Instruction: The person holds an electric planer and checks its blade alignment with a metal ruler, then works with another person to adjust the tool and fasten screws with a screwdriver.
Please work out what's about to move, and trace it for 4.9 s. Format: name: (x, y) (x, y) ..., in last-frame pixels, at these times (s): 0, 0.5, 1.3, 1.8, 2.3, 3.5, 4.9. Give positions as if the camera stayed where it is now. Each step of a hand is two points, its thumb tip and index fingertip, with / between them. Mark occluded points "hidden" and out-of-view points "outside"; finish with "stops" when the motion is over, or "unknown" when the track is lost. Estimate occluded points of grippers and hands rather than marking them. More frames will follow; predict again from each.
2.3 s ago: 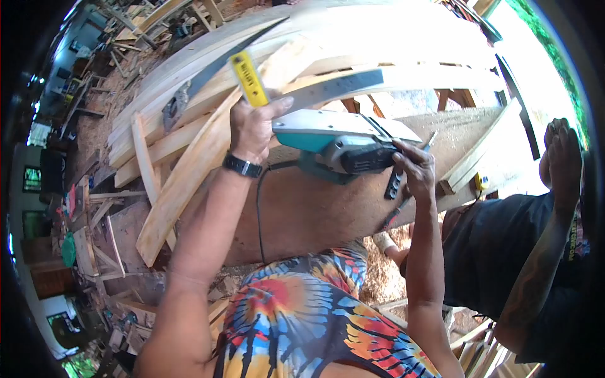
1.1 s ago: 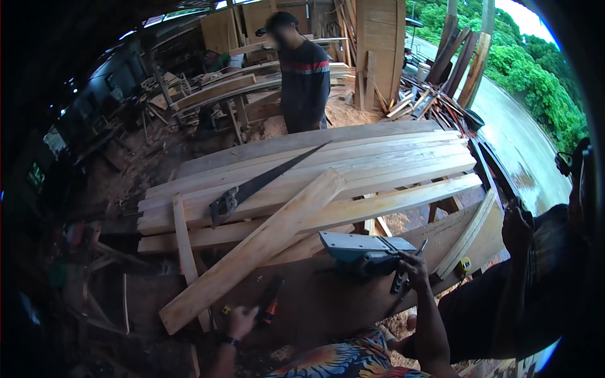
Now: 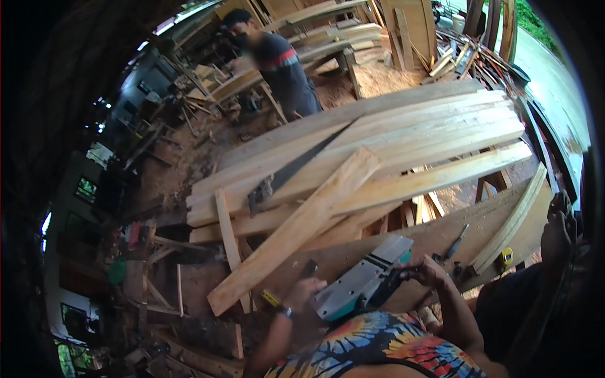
dark socket wrench: (423, 302) (423, 302) (423, 302) (433, 289) (434, 287) (388, 281) (407, 278)
left hand: (323, 283)/(325, 287) (358, 258)/(361, 263) (353, 250)/(360, 257) (358, 254)/(352, 248) (361, 257)/(350, 247) (361, 255)/(347, 246) (374, 261)/(361, 247)
right hand: (402, 276)/(396, 268) (399, 276)/(393, 268) (397, 274)/(393, 268) (443, 275)/(449, 271) (442, 273)/(449, 267) (389, 282)/(386, 269) (387, 281)/(390, 282)

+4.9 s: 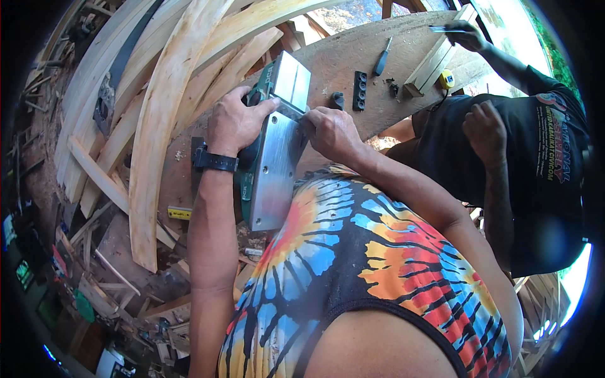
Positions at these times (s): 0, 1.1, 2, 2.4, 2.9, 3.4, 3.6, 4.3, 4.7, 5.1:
left hand: (276, 102)/(247, 91) (277, 107)/(247, 94) (278, 106)/(248, 91) (278, 106)/(248, 94) (277, 101)/(249, 90) (276, 105)/(248, 94) (276, 105)/(247, 95) (271, 100)/(246, 95) (257, 91)/(252, 97) (258, 91)/(251, 97)
right hand: (307, 124)/(310, 124) (309, 126)/(311, 125) (301, 125)/(303, 121) (301, 121)/(307, 122) (298, 117)/(300, 117) (287, 130)/(290, 124) (288, 131)/(290, 124) (283, 117)/(282, 111) (279, 117)/(283, 114) (276, 121)/(283, 119)

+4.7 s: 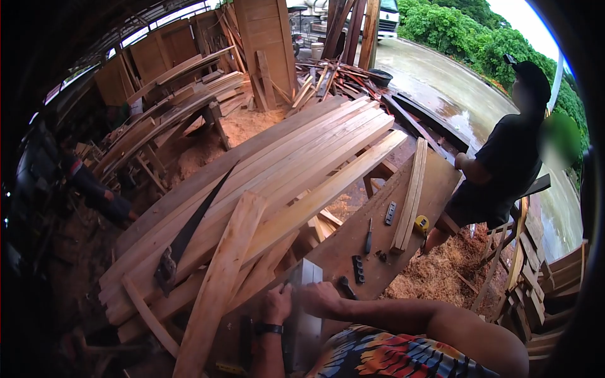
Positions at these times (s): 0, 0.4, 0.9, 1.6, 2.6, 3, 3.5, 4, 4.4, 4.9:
teal electric planer: (302, 315) (301, 311) (300, 311) (315, 303) (306, 321) (309, 302) (320, 269) (312, 271) (321, 278) (320, 297)
left hand: (289, 283)/(286, 286) (290, 283)/(286, 287) (290, 292)/(279, 288) (305, 321)/(287, 305) (296, 363)/(286, 359) (255, 324)/(253, 323) (264, 282)/(271, 286) (265, 290)/(271, 291) (263, 291)/(267, 291) (202, 330)/(172, 303)
right hand: (305, 298)/(307, 296) (303, 301)/(308, 299) (307, 295)/(311, 292) (341, 265)/(335, 268) (314, 276)/(314, 272) (319, 252)/(324, 253) (335, 225)/(347, 234) (331, 228)/(337, 232) (340, 234)/(343, 222) (332, 242)/(336, 231)

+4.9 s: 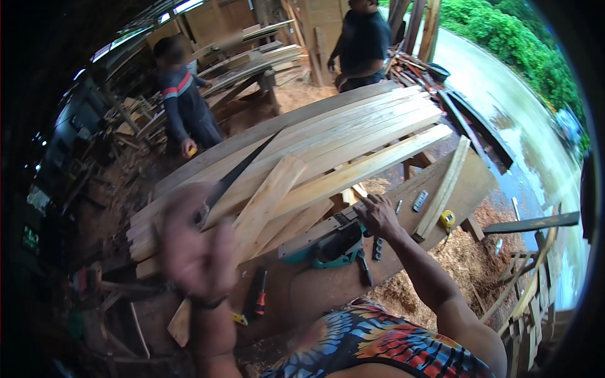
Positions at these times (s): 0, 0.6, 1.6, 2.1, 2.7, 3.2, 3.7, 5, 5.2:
teal electric planer: (329, 242) (313, 262) (320, 257) (327, 251) (351, 240) (351, 240) (351, 240) (342, 231) (344, 227)
right hand: (357, 209)/(363, 201) (347, 204)/(350, 200) (353, 191)/(349, 183) (352, 202)/(342, 195) (361, 200)/(361, 186) (519, 170)/(528, 144) (494, 163)/(502, 135) (372, 200)/(371, 202) (375, 196)/(372, 204)

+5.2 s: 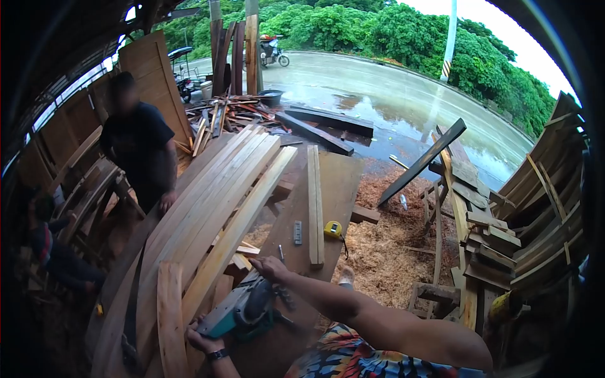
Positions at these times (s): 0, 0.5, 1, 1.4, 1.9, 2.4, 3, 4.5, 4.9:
teal electric planer: (241, 307) (244, 302) (246, 300) (243, 301) (242, 300) (238, 303) (237, 320) (243, 315) (243, 314)
metal try square with yellow handle: outside outside outside outside outside outside outside (162, 372) (208, 292)
left hand: (194, 323)/(195, 320) (187, 316)/(189, 313) (187, 311)/(188, 305) (185, 303)/(188, 301) (187, 300)/(189, 299) (189, 303)/(192, 302) (187, 317)/(191, 319) (166, 373)/(161, 370) (208, 296)/(200, 289)
right hand: (252, 260)/(256, 267) (251, 260)/(256, 269) (277, 273)/(278, 260) (308, 303)/(306, 296) (294, 318)/(293, 314) (279, 284)/(268, 264) (280, 288)/(263, 271) (279, 292)/(265, 272) (279, 293)/(266, 272)

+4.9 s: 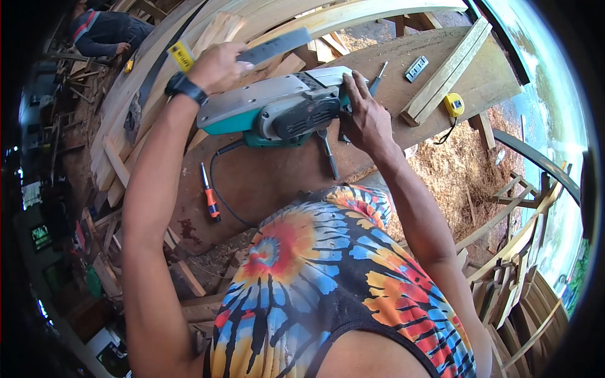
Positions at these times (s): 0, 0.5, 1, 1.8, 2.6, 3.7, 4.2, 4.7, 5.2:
metal try square with yellow handle: (246, 55) (273, 68) (268, 72) (267, 73) (274, 74) hidden (276, 77) stops
left hand: (248, 63)/(243, 51) (269, 74)/(264, 66) (263, 75)/(256, 68) (265, 79)/(261, 63) (265, 77)/(260, 61) unknown
right hand: (344, 112)/(349, 77) (347, 114)/(349, 76) (346, 113)/(349, 75) (331, 108)/(328, 95) (331, 107)/(324, 96) (332, 105)/(320, 96) stops

